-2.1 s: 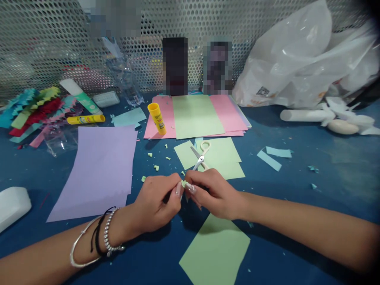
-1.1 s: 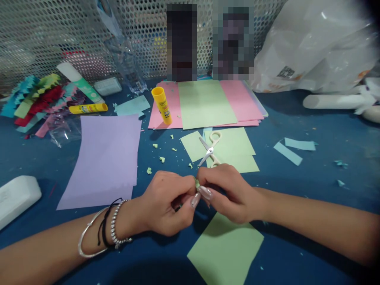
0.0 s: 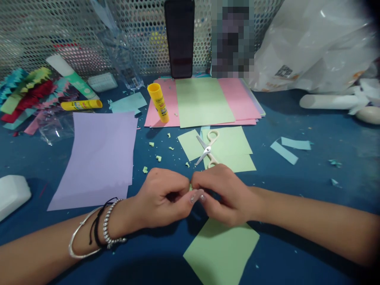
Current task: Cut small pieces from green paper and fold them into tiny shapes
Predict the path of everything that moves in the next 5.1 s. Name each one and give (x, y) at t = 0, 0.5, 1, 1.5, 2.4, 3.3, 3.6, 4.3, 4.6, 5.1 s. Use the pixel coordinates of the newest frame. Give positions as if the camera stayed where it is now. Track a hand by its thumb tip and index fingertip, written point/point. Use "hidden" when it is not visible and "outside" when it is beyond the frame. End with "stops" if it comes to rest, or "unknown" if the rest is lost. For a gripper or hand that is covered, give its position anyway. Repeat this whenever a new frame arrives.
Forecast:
tiny folded green paper piece: (191, 188) (190, 176) (187, 164) (190, 162) (193, 167) (190, 166) (188, 162) (186, 160) (186, 159) (189, 157)
left hand: (197, 190)/(177, 206) (188, 170)/(178, 192) (183, 166)/(186, 183) (186, 170)/(193, 180) (199, 186)/(204, 180) (194, 171)/(204, 178) (190, 164)/(199, 178) (186, 163)/(195, 183) (190, 162)/(196, 175) (193, 163)/(199, 169)
right hand: (199, 197)/(205, 200) (200, 183)/(202, 192) (197, 177)/(192, 171) (198, 165)/(198, 167) (199, 167)/(201, 165) (208, 159)/(203, 156) (203, 167)/(200, 161) (197, 173)/(197, 161) (199, 172)/(194, 158) (210, 172)/(197, 156)

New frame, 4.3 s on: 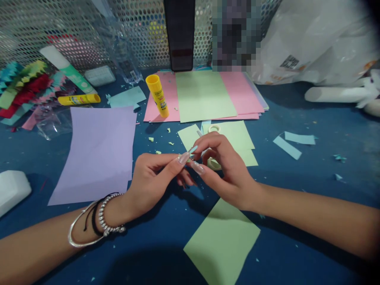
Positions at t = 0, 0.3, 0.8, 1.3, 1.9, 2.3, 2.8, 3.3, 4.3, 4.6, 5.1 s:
left hand: (186, 158)/(195, 178) (190, 156)/(197, 170) (194, 158)/(200, 165) (190, 159)/(202, 161) (187, 156)/(200, 163) (191, 156)/(200, 156) (189, 160)/(198, 166) (189, 158)/(197, 152) (190, 156)/(198, 149) (189, 158)/(198, 147) (192, 155)/(202, 154)
right hand: (198, 168)/(197, 156) (199, 167)/(195, 152) (211, 167)/(198, 150) (211, 166)/(198, 152) (209, 167)/(196, 152) (209, 166)/(199, 150) (209, 166)/(197, 151) (212, 164)/(197, 153) (207, 161)/(196, 154) (198, 158)/(200, 149) (202, 155)/(198, 152)

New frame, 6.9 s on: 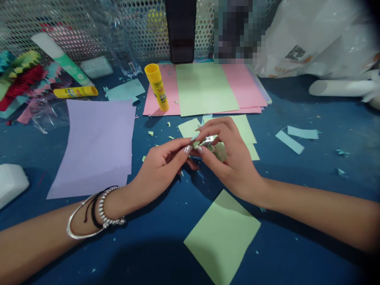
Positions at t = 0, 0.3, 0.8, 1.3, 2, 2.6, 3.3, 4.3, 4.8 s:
left hand: (193, 149)/(200, 138) (192, 149)/(197, 143) (192, 150)/(199, 146) (193, 151)/(197, 156) (189, 147)/(191, 160) (188, 147)/(192, 160) (187, 149)/(191, 161) (188, 148)/(189, 160) (187, 148)/(190, 163)
right hand: (202, 148)/(197, 140) (204, 148)/(199, 142) (204, 147)/(196, 142) (203, 148)/(196, 145) (200, 149)/(192, 141) (201, 149)/(194, 140) (199, 149)/(195, 145) (196, 152)/(193, 143) (200, 150)/(194, 147)

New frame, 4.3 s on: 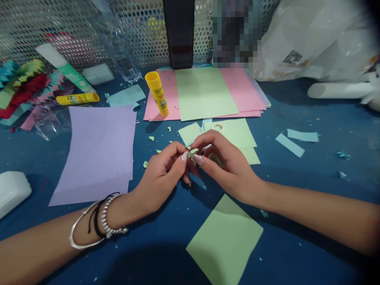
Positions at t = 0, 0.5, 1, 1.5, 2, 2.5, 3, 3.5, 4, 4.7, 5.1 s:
tiny folded green paper piece: (192, 153) (194, 155) (197, 157) (196, 156) (193, 154) (194, 153) (192, 154) (195, 154) (192, 156) (196, 155) (199, 164)
left hand: (189, 154)/(190, 165) (187, 154)/(191, 169) (192, 163)/(195, 174) (192, 159)/(194, 171) (191, 158)/(197, 165) (193, 159)/(196, 165) (189, 154)/(194, 168) (192, 159)/(195, 168) (189, 159)/(191, 168) (193, 160)/(197, 167) (187, 175)/(197, 174)
right hand: (196, 158)/(194, 149) (200, 156)/(194, 154) (203, 155)/(193, 152) (200, 160)/(197, 154) (203, 158)/(195, 155) (203, 158)/(195, 152) (206, 158)/(195, 153) (203, 158)/(197, 151) (200, 164)/(194, 158) (201, 158)/(200, 154) (204, 171)/(214, 162)

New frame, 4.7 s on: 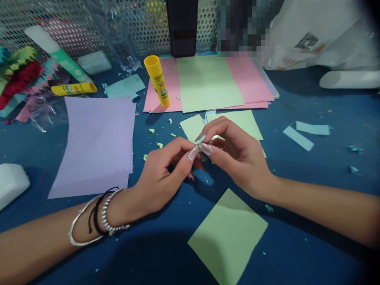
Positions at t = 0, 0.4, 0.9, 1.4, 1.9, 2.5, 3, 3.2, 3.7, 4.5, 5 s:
tiny folded green paper piece: (198, 147) (202, 157) (203, 164) (206, 168) (202, 167) (203, 161) (155, 202) (155, 202) (156, 200) (199, 151) (193, 143)
left hand: (196, 152)/(201, 160) (190, 167)/(201, 167) (190, 172)/(203, 171) (191, 177)/(210, 170) (192, 176)/(207, 176) (198, 172)/(209, 178) (155, 117)/(168, 127) (155, 117)/(167, 127) (156, 120)/(167, 131) (197, 154)/(196, 144) (189, 150)/(198, 138)
right hand: (206, 149)/(204, 146) (209, 163)/(220, 153) (210, 168)/(217, 167) (211, 177)/(222, 177) (217, 169)/(218, 171) (212, 163)/(217, 167) (184, 206)/(174, 198) (174, 202)/(161, 199) (165, 199)/(163, 196) (211, 151)/(204, 150) (217, 155)/(202, 145)

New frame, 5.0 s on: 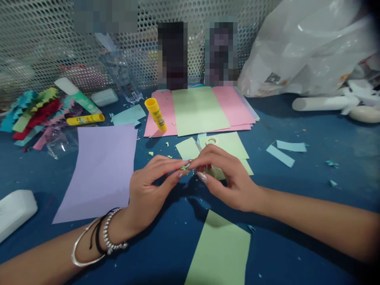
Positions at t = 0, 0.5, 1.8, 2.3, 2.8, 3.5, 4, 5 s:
square green paper sheet: (219, 253) (219, 253) outside outside (258, 204) (265, 194) (264, 201) (264, 201)
small green paper rectangle: (188, 149) (188, 149) (188, 149) (188, 149) (188, 149) (188, 149) (181, 155) (193, 174)
small cream-handled scissors: (207, 154) (207, 154) (207, 154) (207, 154) (207, 154) (229, 151) (231, 153) (231, 160)
left hand: (182, 173)/(188, 164) (185, 173)/(190, 171) (132, 206)/(154, 161) (162, 181)/(163, 140) (150, 191)/(156, 143) (194, 217)/(198, 175) (194, 208)/(194, 173) (179, 176)/(189, 168)
right hand: (204, 177)/(191, 170) (206, 159)/(203, 152) outside outside (233, 194)/(208, 187) (223, 164)/(219, 153) (195, 160)/(188, 150) (190, 191)/(189, 188)

